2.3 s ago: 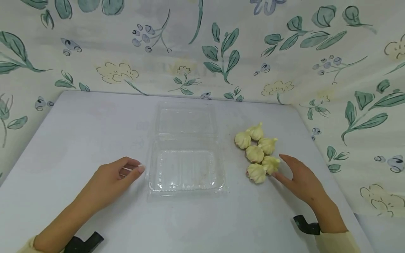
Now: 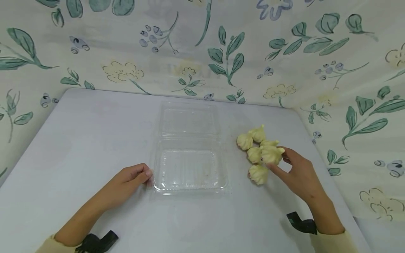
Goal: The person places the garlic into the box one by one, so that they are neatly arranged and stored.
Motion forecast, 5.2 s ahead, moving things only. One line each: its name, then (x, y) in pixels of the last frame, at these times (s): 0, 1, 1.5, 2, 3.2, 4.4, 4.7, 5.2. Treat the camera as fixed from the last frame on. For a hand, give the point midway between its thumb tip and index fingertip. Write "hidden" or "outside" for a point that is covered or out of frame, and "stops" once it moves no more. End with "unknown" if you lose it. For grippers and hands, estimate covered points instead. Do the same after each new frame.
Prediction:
garlic bulb: (271, 155) (212, 151) (187, 154) (175, 157) stops
right hand: (269, 157) (209, 153) (185, 155) (171, 159) (168, 156) (171, 155) (177, 155) (195, 157)

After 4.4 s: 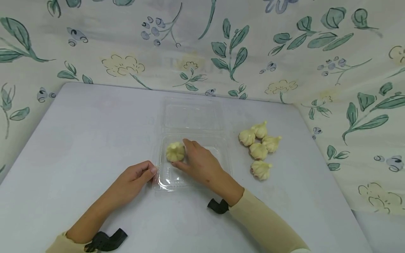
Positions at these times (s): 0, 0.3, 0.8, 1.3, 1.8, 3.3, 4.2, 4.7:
right hand: (175, 152) (181, 152) (200, 154) (226, 155) (249, 158) (259, 169) stops

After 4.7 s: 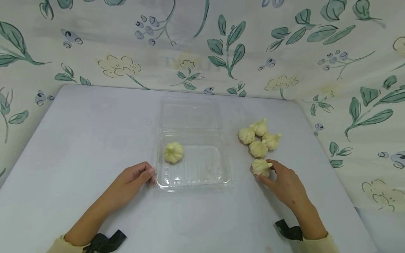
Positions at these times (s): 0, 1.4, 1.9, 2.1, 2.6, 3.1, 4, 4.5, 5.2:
garlic bulb: (260, 167) (261, 167) (258, 164) (255, 162) (237, 156) (209, 156) (177, 164) (172, 169) (170, 171)
right hand: (259, 170) (259, 169) (255, 166) (252, 164) (235, 159) (207, 158) (177, 166) (170, 173) (169, 177)

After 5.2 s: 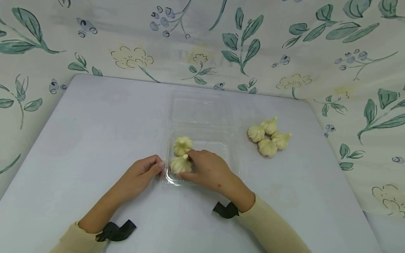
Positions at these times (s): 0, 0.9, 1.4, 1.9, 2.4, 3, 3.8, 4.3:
right hand: (180, 171) (179, 168) (202, 154) (238, 138) (256, 138) (263, 141) (264, 146) (263, 149)

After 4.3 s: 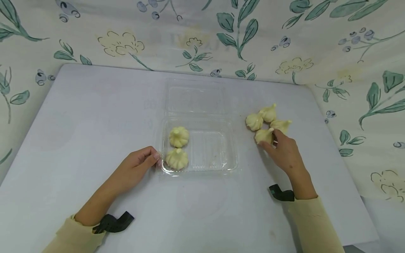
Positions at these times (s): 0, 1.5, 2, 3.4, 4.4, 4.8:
garlic bulb: (264, 137) (264, 138) (264, 139) (212, 136) (198, 137) (197, 137)
right hand: (261, 139) (261, 140) (261, 140) (209, 139) (196, 138) (196, 138)

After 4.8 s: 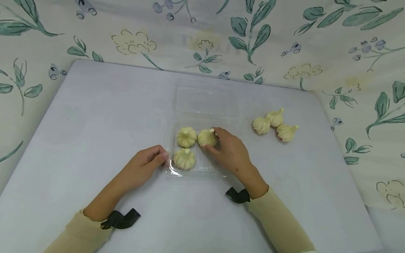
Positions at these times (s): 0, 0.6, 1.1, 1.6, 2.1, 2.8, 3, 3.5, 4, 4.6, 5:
right hand: (204, 139) (205, 138) (206, 138) (206, 138) (215, 135) (252, 124) (263, 117) (262, 119) (258, 121) stops

